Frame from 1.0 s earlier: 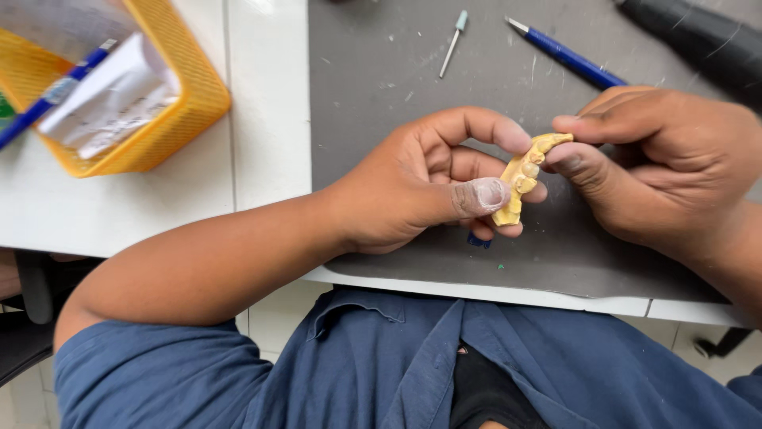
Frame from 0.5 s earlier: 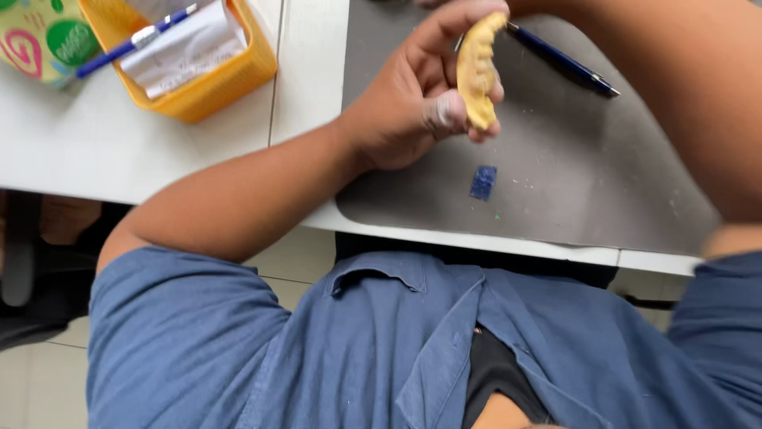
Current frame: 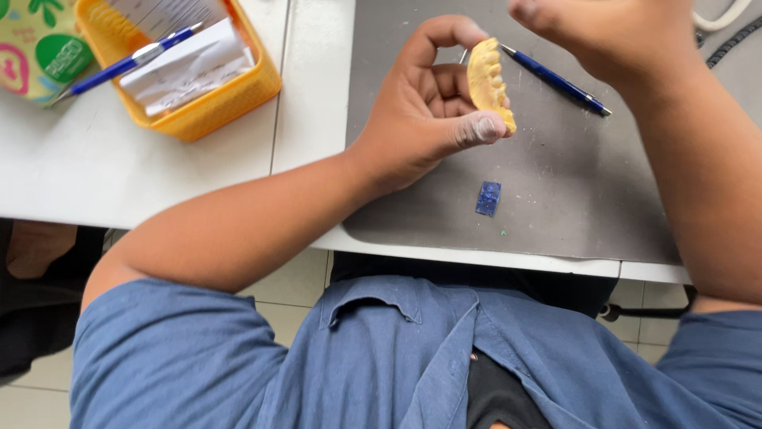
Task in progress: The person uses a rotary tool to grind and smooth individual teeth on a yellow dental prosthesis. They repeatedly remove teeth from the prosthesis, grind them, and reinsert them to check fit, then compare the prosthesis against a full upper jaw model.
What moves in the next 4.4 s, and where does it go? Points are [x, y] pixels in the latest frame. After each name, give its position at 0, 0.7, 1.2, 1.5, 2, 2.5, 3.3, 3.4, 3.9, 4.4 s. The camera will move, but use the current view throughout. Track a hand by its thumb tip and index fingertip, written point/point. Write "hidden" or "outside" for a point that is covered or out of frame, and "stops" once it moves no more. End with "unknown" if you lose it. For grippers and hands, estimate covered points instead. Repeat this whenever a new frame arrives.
yellow partial dental model: [487, 83] [509, 90] [511, 103] [517, 123] [510, 124] [506, 118] [502, 133] [502, 136] [506, 153] [500, 156]
beige full upper jaw model: hidden outside [616, 65] [583, 96] [562, 101] [556, 91] [551, 102] [549, 105] [547, 115] [545, 114]
left hand: [496, 127]/[478, 45] [523, 145]/[489, 53] [514, 158]/[491, 62] [514, 170]/[495, 81] [502, 165]/[491, 84] [500, 158]/[487, 81] [499, 180]/[474, 113] [496, 186]/[471, 115] [503, 208]/[482, 138] [499, 215]/[481, 143]
right hand: [534, 20]/[560, 16] outside [624, 153]/outside [571, 198]/[611, 45] [555, 206]/[569, 72] [582, 136]/[588, 33] [583, 143]/[574, 46] [582, 144]/[573, 46] [576, 169]/[563, 69] [576, 168]/[561, 72]

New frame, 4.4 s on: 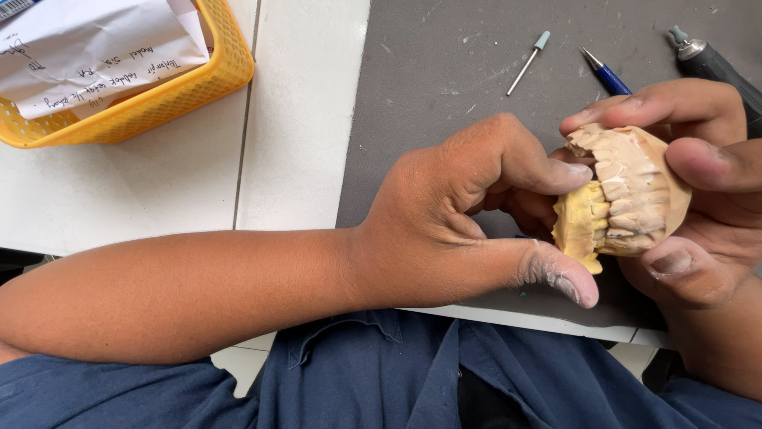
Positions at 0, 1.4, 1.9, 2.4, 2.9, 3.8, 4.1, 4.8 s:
yellow partial dental model: [580, 225] [585, 198] [585, 189] [575, 174] [573, 187] [587, 208] [587, 230] [579, 227]
beige full upper jaw model: [635, 188] [640, 158] [632, 149] [622, 141] [618, 148] [621, 151] [617, 165] [615, 163]
left hand: [568, 290]/[557, 203] [570, 254]/[557, 180] [567, 243]/[551, 168] [564, 222]/[546, 152] [557, 242]/[543, 166] [568, 269]/[567, 188] [563, 296]/[581, 208] [564, 295]/[562, 220]
right hand: [646, 249]/[688, 156] [631, 222]/[683, 133] [634, 215]/[690, 119] [627, 201]/[663, 108] [621, 215]/[665, 127] [630, 226]/[689, 137] [632, 235]/[689, 146] [630, 235]/[684, 154]

